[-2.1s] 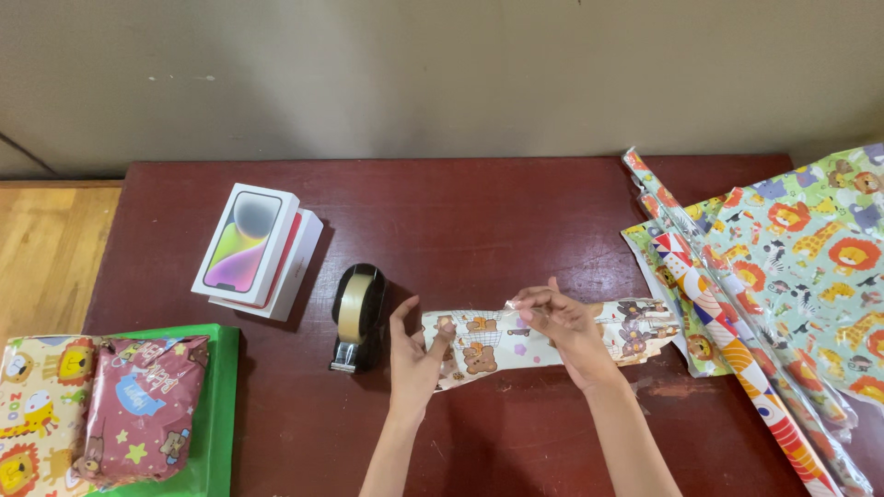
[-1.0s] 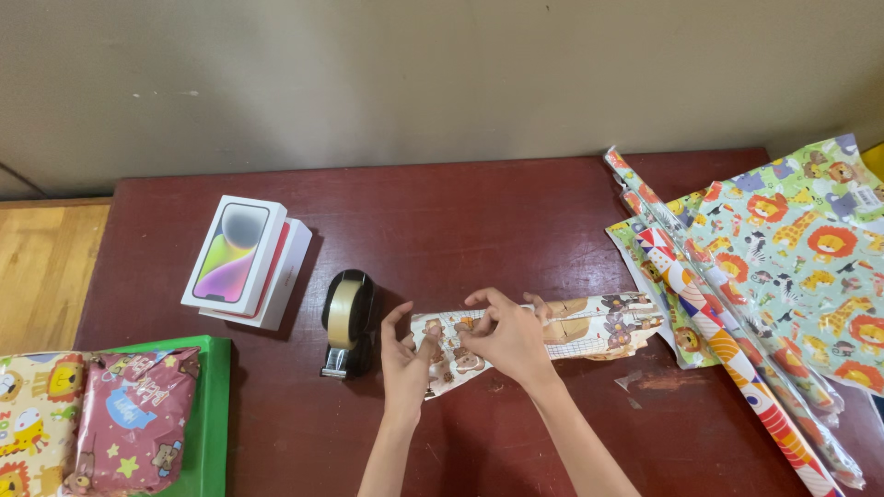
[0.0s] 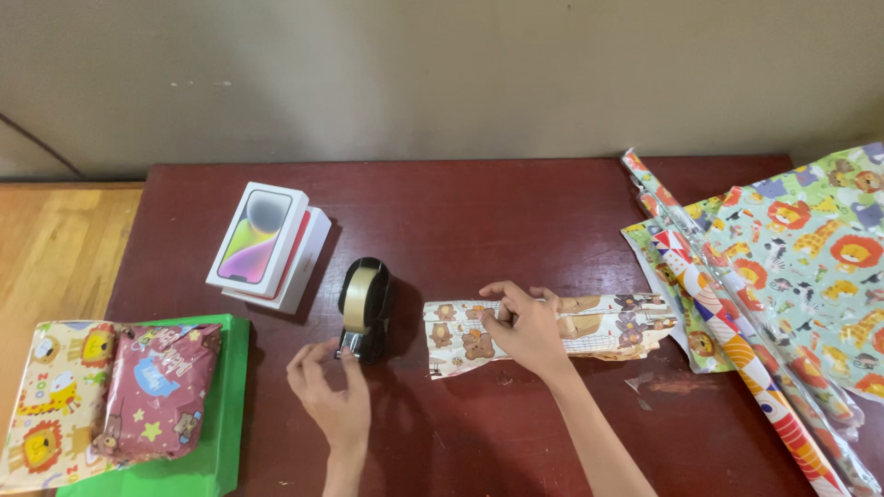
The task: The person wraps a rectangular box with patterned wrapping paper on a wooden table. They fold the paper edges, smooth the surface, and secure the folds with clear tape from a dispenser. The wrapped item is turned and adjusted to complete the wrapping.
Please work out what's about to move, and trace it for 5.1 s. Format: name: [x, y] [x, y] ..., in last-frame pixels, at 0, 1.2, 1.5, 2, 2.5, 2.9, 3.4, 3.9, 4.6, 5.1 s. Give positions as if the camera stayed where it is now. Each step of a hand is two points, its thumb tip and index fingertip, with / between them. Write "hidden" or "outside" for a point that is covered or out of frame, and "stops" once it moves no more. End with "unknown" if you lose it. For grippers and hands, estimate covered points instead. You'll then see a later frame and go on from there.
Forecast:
black tape dispenser: [362, 308] [362, 319] [366, 322] [381, 331] stops
left hand: [349, 351]/[335, 341] [343, 365]/[316, 349] [334, 369]/[316, 367] [331, 369]/[312, 381] [339, 370]/[322, 371] [338, 378]/[321, 371] [319, 399]/[301, 395] [323, 402]/[316, 378] [319, 384]/[325, 386] [325, 385]/[329, 385]
right hand: [485, 317]/[484, 298] [481, 319]/[480, 311] [482, 320]/[482, 313] [479, 318]/[480, 310] [433, 334]/[384, 298] [410, 341]/[391, 279] [413, 333]/[393, 277] stops

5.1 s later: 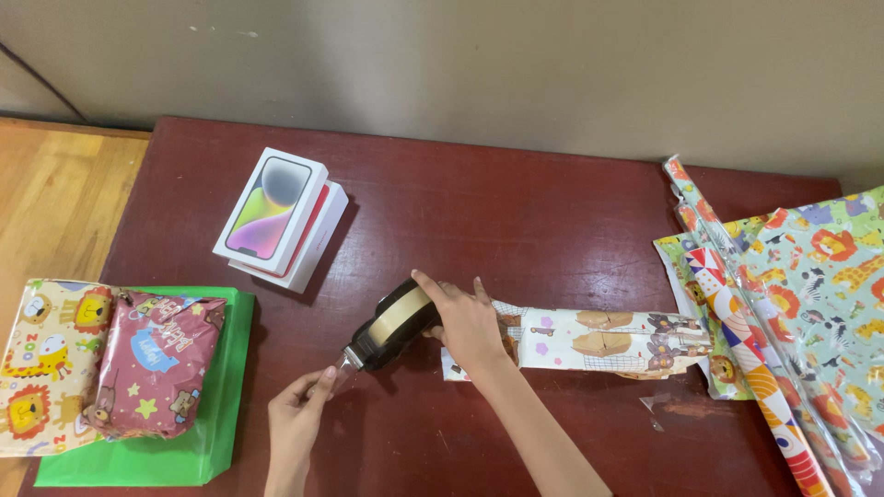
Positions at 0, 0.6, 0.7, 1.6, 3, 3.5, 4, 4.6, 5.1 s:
strip of clear tape: [341, 371] [348, 370] [343, 396] [407, 390] [608, 278] [616, 271] stops
left hand: [331, 374]/[334, 373] [348, 369]/[351, 383] [356, 380]/[355, 396] [380, 370]/[419, 374] [473, 331]/[468, 327] [473, 336]/[457, 325] [448, 341]/[427, 339] [561, 385]/[540, 338] [542, 395]/[504, 353]
right hand: [430, 330]/[416, 269] [430, 331]/[418, 269] [429, 331]/[420, 268] [425, 394]/[434, 380] [599, 331]/[615, 297] [594, 332]/[622, 292] stops

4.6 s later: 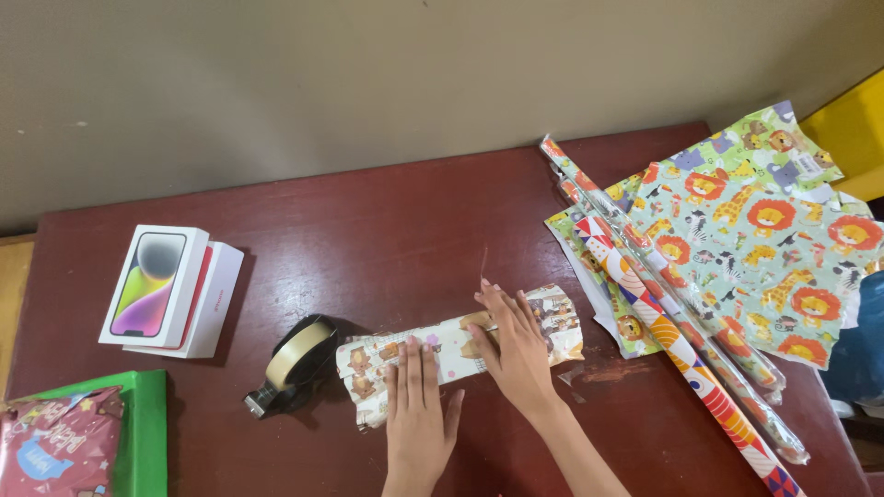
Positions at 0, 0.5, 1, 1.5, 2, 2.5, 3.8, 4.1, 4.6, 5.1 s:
strip of clear tape: [485, 264] [481, 264] [477, 267] [495, 256] [519, 283] [544, 311] [557, 330] [538, 307] [596, 311] [562, 311]
left hand: [458, 390]/[424, 348] [431, 407]/[376, 376] [353, 376]/[326, 367] [380, 373]/[340, 367] [506, 343]/[514, 315] [507, 342]/[510, 312] [542, 327]/[550, 315] [542, 330]/[527, 300] [455, 296]/[439, 281] [467, 306]/[453, 281]
right hand: [473, 325]/[488, 283] [473, 327]/[487, 283] [473, 327]/[485, 285] [481, 333]/[500, 281] [589, 318]/[577, 304] [554, 318]/[552, 318] [566, 325]/[563, 330] [558, 327]/[549, 332] [613, 316]/[604, 315] [575, 319]/[567, 312]

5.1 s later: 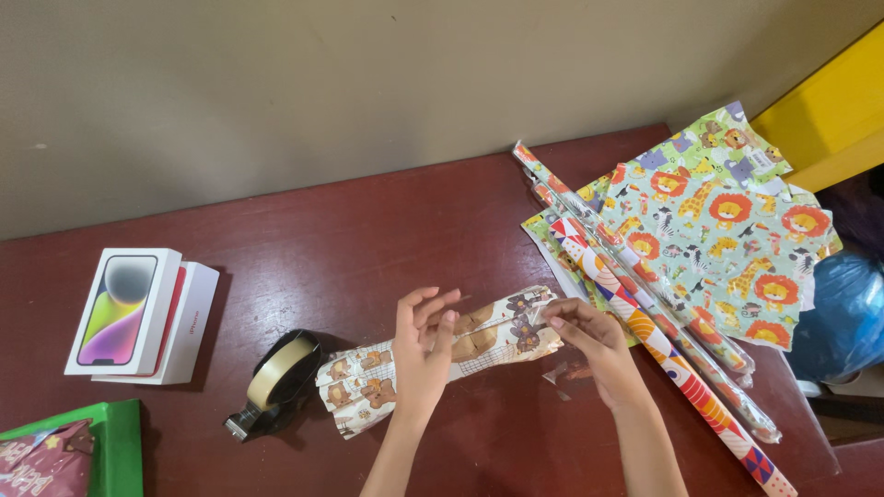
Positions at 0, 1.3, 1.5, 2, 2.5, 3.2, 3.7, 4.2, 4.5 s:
bear-patterned wrapped package: [439, 355] [440, 353] [437, 354] [437, 354] [437, 357] [478, 426] [482, 422] [480, 421] [482, 411]
strip of clear tape: [544, 315] [493, 286] [495, 287] [493, 283] [521, 280] [500, 259] [512, 252] [517, 279] [512, 285]
left hand: [450, 314]/[435, 290] [469, 336]/[451, 311] [467, 333]/[453, 310] [467, 332]/[458, 320] [470, 334]/[455, 317] [476, 393]/[434, 331] [501, 316]/[495, 292] [504, 320]/[487, 306] [511, 302]/[507, 280]
right hand: [557, 321]/[549, 315] [500, 338]/[497, 292] [492, 337]/[498, 291] [492, 331]/[494, 285] [491, 335]/[521, 279] [488, 297]/[499, 263] [507, 304]/[512, 256] [538, 279]/[521, 283] [539, 281]/[521, 281]

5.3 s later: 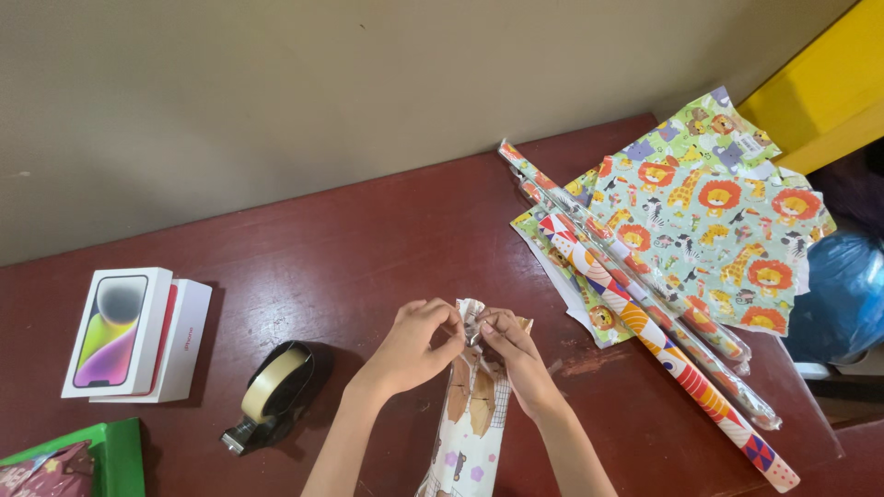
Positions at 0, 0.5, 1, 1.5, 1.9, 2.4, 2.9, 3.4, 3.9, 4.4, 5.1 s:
bear-patterned wrapped package: [471, 425] [471, 433] [471, 435] [479, 439] [477, 434] [483, 437] [493, 437] [492, 441] [479, 430] [475, 432] [471, 430]
left hand: [458, 340]/[454, 336] [456, 349]/[450, 352] [449, 334]/[448, 328] [464, 348]/[460, 340] [460, 344]/[458, 336] [459, 344]/[455, 337] [457, 348]/[453, 338] [473, 347]/[473, 333] [482, 334]/[480, 291] [478, 334]/[485, 285] [488, 324]/[491, 285]
right hand: [487, 327]/[478, 326] [476, 344]/[478, 341] [480, 342]/[483, 333] [487, 335]/[487, 325] [483, 330]/[487, 321] [482, 333]/[487, 320] [521, 340]/[521, 322] [505, 359]/[505, 328] [496, 343]/[496, 331] [511, 331]/[508, 327] [519, 330]/[516, 328]

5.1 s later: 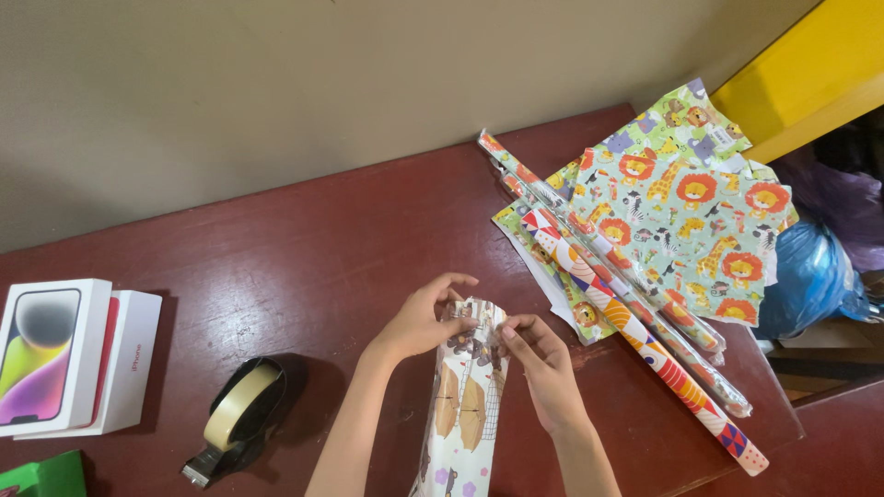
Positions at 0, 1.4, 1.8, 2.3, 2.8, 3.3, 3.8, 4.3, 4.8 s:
bear-patterned wrapped package: [460, 439] [461, 440] [462, 439] [464, 437] [463, 445] [503, 424] [507, 416] stops
left hand: [475, 327]/[476, 285] [468, 313]/[470, 288] [466, 311]/[474, 287] [475, 342]/[440, 280] [453, 365]/[435, 333] [446, 412]/[403, 405] [393, 378]/[392, 372] [410, 376]/[411, 371] [391, 370]/[397, 370]
right hand: [507, 333]/[504, 330] [465, 346]/[502, 289] [476, 325]/[490, 272] [501, 311]/[518, 281] [479, 374]/[500, 335] [448, 372]/[420, 323] [455, 371]/[450, 348] [430, 386]/[438, 343] [424, 390]/[435, 342]

